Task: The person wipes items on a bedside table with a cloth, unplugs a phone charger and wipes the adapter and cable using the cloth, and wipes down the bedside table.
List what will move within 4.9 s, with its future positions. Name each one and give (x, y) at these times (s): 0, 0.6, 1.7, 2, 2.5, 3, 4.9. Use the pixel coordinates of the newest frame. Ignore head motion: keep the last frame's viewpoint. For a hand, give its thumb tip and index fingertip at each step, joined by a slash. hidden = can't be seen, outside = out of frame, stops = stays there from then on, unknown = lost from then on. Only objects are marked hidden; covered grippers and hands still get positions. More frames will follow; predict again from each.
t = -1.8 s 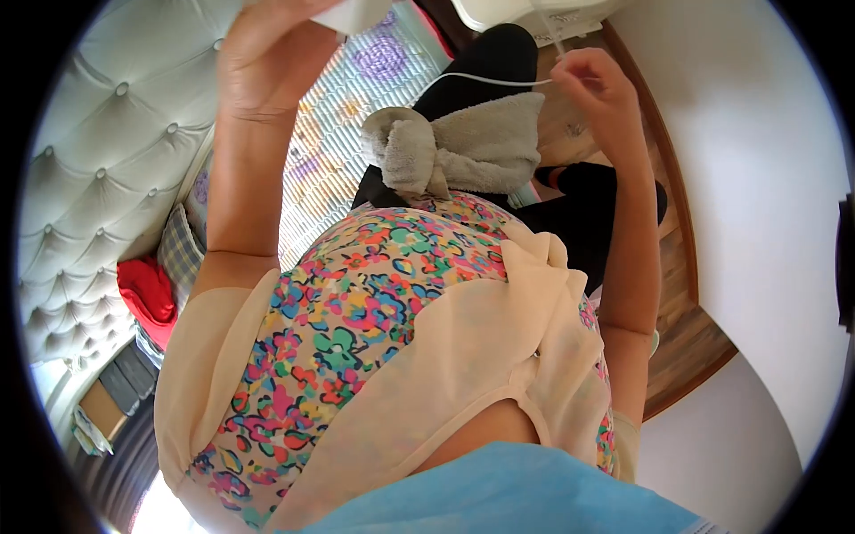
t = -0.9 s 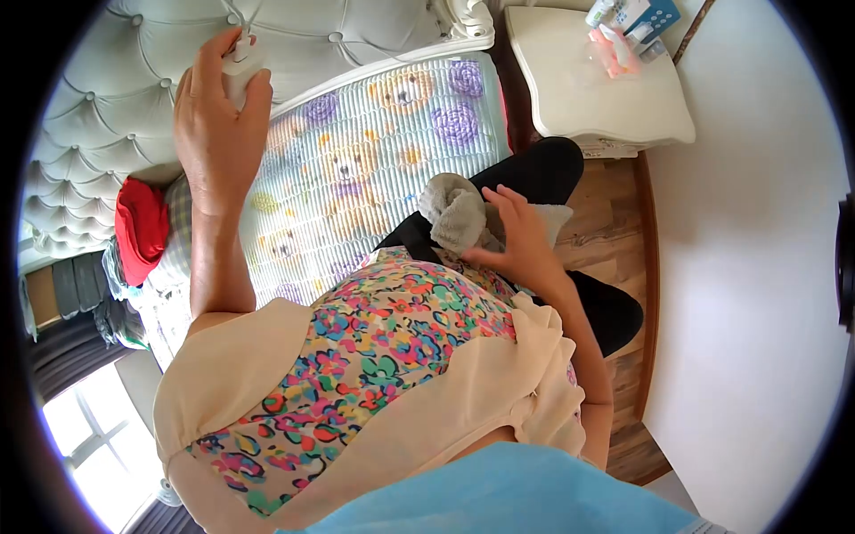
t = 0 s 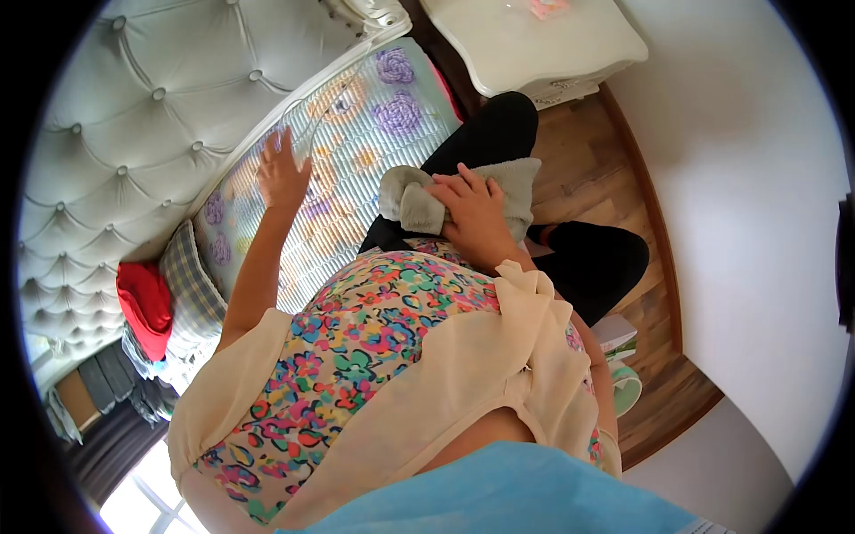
grey cloth: (448, 196) (522, 155) (456, 130) (471, 124) (481, 119) (467, 100) (460, 105)
blue and white box: outside outside outside outside outside outside (704, 244)
left hand: (308, 157)/(289, 129) (506, 160)/(520, 150) (411, 63)/(427, 57) (441, 67)/(459, 64) (466, 65)/(481, 69) (442, 52)/(452, 58) (445, 77)/(458, 83)
right hand: (439, 222)/(437, 181) (513, 200)/(529, 161) (746, 381)/(791, 339) (797, 371)/(832, 346) (707, 121)/(706, 115) outside (768, 283)/(781, 302)

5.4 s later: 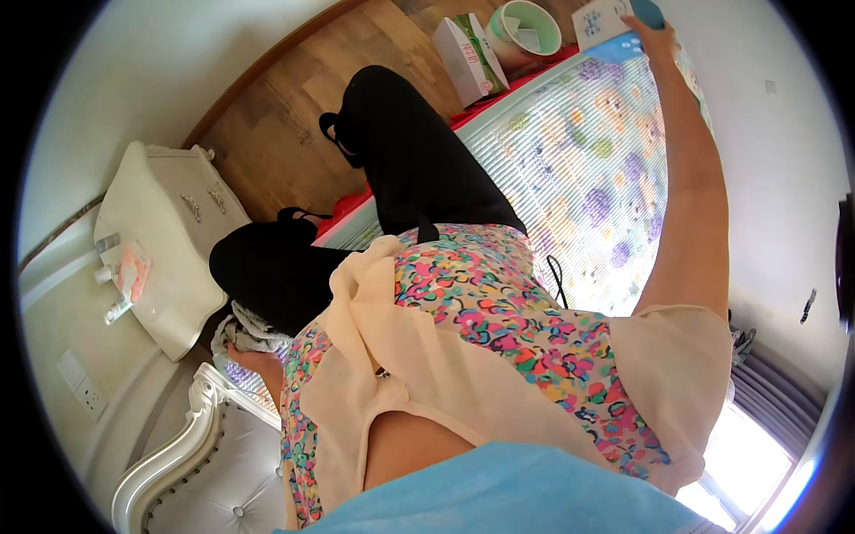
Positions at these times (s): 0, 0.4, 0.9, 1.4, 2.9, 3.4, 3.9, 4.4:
grey cloth: (247, 334) (247, 334) (233, 342) (253, 351) (246, 366) (236, 368) (235, 372) (249, 395)
blue and white box: (615, 28) (638, 70) (638, 101) (639, 105) (511, 53) (527, 57) (512, 71) (512, 71)
left hand: (228, 345)/(232, 331) (222, 348)/(224, 333) (216, 357)/(212, 338) (231, 363)/(230, 351) (224, 376)/(224, 364) (215, 374)/(215, 362) (218, 386)/(216, 372) (234, 403)/(230, 387)
right hand: (622, 19)/(663, 24) (647, 59)/(684, 83) (644, 72)/(682, 99) (643, 74)/(684, 95) (502, 57)/(538, 32) (481, 66)/(510, 40) (464, 141)/(468, 124) (466, 125)/(465, 114)

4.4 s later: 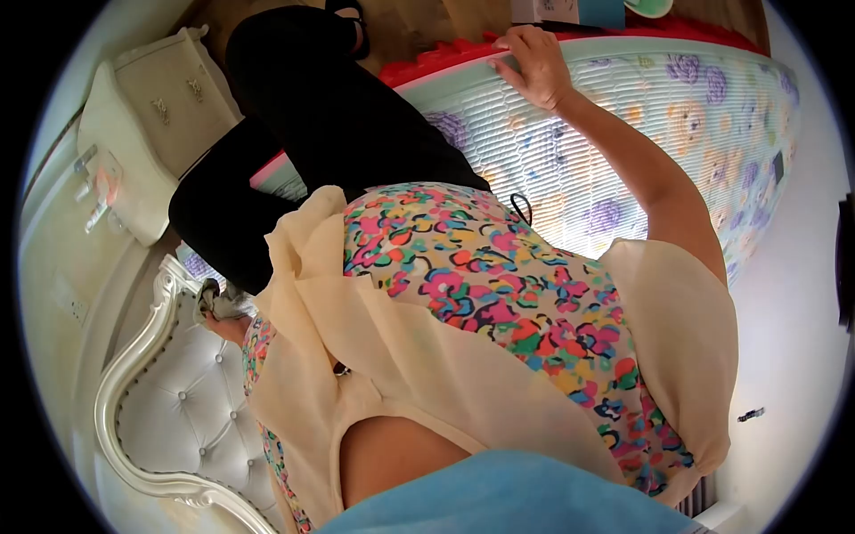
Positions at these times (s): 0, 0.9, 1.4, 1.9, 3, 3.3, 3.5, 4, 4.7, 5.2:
grey cloth: (220, 300) (217, 283) (226, 286) (222, 288) (181, 254) (172, 232) (172, 230) (173, 235) (183, 239) (189, 250)
white bedside table: (150, 131) (150, 131) (150, 131) (150, 131) (150, 131) (150, 131) (122, 120) (129, 114) (144, 83) (154, 79)
left hand: (206, 310)/(204, 292) (197, 292)/(199, 278) (209, 295)/(211, 280) (208, 298)/(210, 283) (153, 270)/(155, 255) (141, 221)/(150, 214) (143, 214)/(152, 211) (144, 219)/(154, 214) (146, 218)/(156, 213) (149, 229)/(156, 222)
right hand: (500, 56)/(502, 42) (469, 152)/(468, 118) (478, 132)/(476, 103) (537, 77)/(499, 68) (142, 109)/(152, 99) (99, 83)/(115, 67) (90, 65)/(108, 53) (105, 63)/(119, 55) (141, 41)/(158, 33) (167, 50)/(185, 44)

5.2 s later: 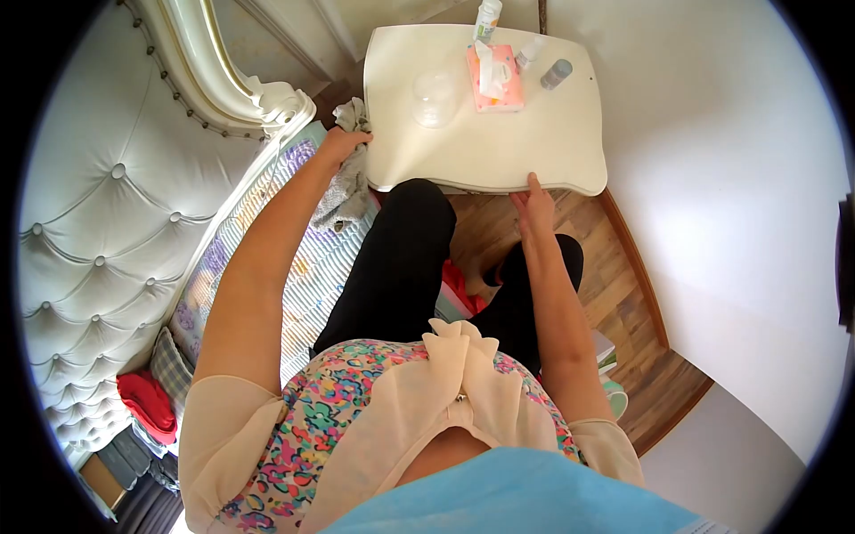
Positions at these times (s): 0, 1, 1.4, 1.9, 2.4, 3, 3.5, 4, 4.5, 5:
grey cloth: (345, 180) (344, 179) (356, 158) (406, 136) (483, 148) (555, 214) (608, 245) (615, 248) (594, 253) (508, 231)
white bedside table: (484, 111) (469, 133) (492, 141) (534, 172) (572, 203) (607, 255) (625, 281) (635, 290) stops
left hand: (371, 135)/(369, 135) (369, 134)/(368, 134) (385, 117)/(383, 120) (444, 114)/(437, 114) (507, 147)/(496, 141) (575, 212)/(565, 201) (614, 256)/(604, 248) (624, 262)/(611, 251) (614, 255)/(605, 247) (530, 193)/(527, 186)
right hand: (532, 174)/(526, 177) (590, 142)/(594, 159) (595, 182)/(594, 202) (619, 230)/(610, 251) (643, 275)/(627, 283) (666, 326)/(655, 328) (668, 345)/(676, 350) (629, 339)/(656, 326) (628, 347)/(655, 335) (628, 342)/(650, 337)

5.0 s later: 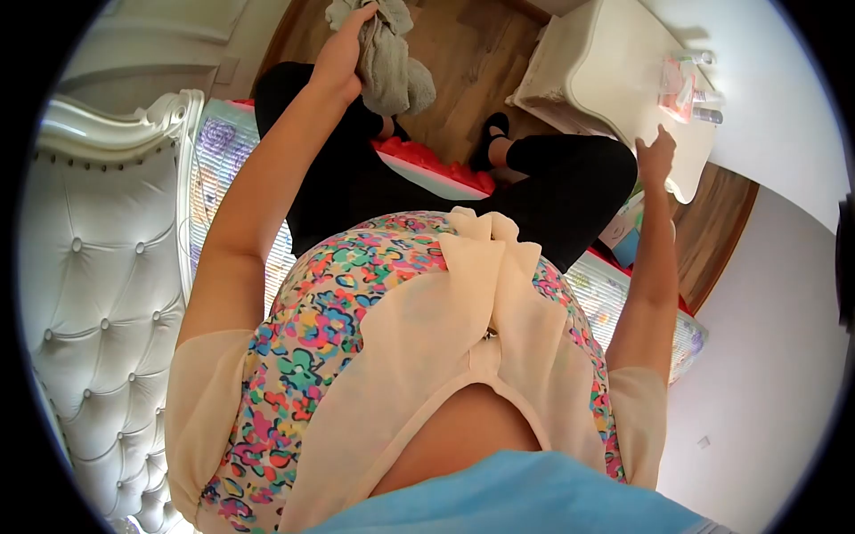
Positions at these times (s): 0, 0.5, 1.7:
grey cloth: (387, 56) (371, 72) (345, 159)
left hand: (376, 8)/(383, 8) (380, 75)/(396, 58) unknown
right hand: (634, 135)/(657, 122) (444, 92)/(448, 76) (378, 109)/(323, 107)

